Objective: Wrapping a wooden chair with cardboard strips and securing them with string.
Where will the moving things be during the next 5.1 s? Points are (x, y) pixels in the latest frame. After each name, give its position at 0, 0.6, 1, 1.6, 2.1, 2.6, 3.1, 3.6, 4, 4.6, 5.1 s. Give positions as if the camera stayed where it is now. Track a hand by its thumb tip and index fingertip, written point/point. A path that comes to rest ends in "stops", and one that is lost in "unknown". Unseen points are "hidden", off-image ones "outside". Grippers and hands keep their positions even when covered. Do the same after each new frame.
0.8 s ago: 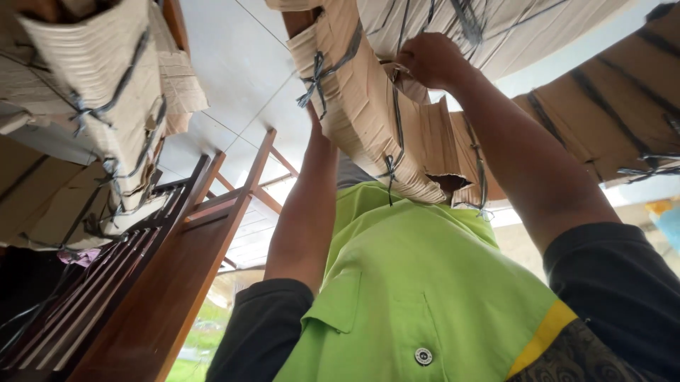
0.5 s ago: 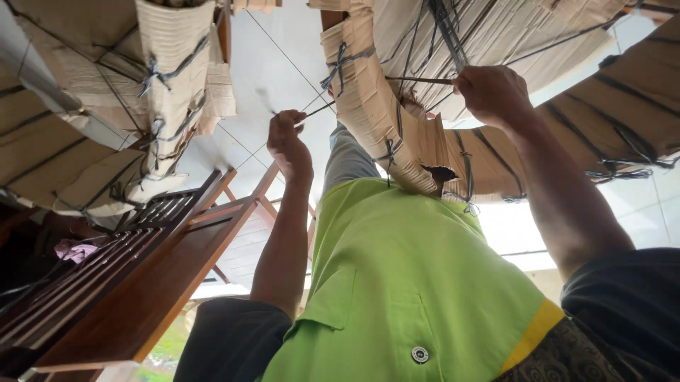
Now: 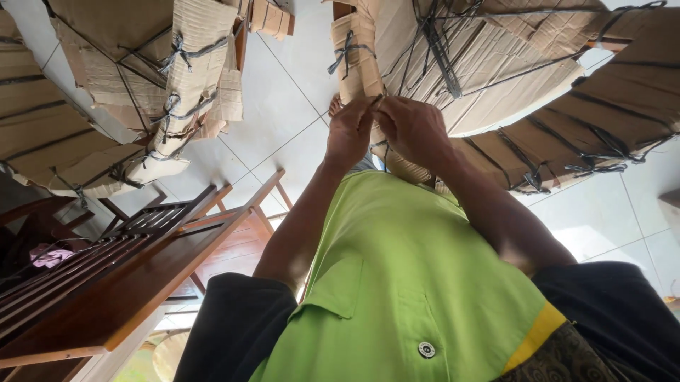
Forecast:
black tying string: (376, 99) (373, 97) (364, 95) (356, 100) (355, 109) (361, 101) (363, 107) (366, 109) (365, 109) (365, 108) (356, 104)
left hand: (375, 102)/(381, 108) (376, 104)/(381, 111) (356, 88)/(359, 98) (350, 82)/(351, 97) (358, 121)/(353, 106) (356, 114)/(359, 103) (332, 114)/(335, 115) (345, 96)/(351, 102) (336, 115)/(342, 119) (346, 100)/(350, 108) (346, 100)/(352, 103)
right hand: (378, 115)/(384, 117) (380, 97)/(376, 96) (381, 104)/(380, 99) (365, 115)/(362, 110) (364, 108)/(364, 113) (364, 106)/(368, 103) (388, 88)/(399, 103) (383, 104)/(388, 113) (341, 116)/(343, 120) (385, 101)/(388, 118) (363, 86)/(374, 102)

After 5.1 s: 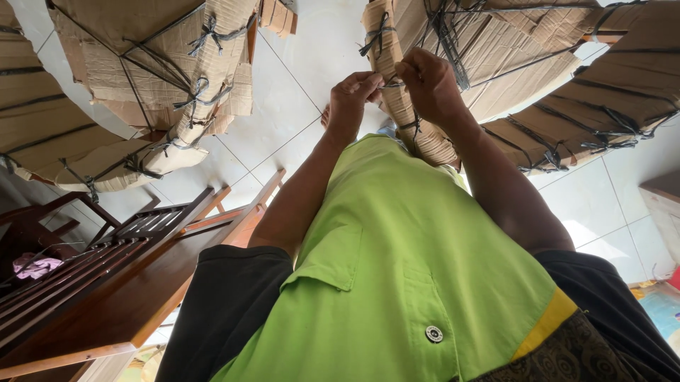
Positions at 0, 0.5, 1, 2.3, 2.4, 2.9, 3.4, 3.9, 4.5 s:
left hand: (381, 79)/(384, 82) (386, 85)/(392, 83) (385, 83)/(388, 86) (380, 91)/(373, 64) (379, 91)/(373, 64) (386, 96)/(381, 105) (386, 94)/(388, 97) (377, 102)/(372, 105) (367, 106)/(368, 112)
right hand: (398, 65)/(408, 80) (399, 72)/(388, 65) (396, 75)/(394, 82) (386, 87)/(385, 84) (387, 87)/(386, 86) (395, 82)/(391, 93) (394, 87)/(392, 92) (412, 76)/(408, 81) (436, 79)/(430, 74)

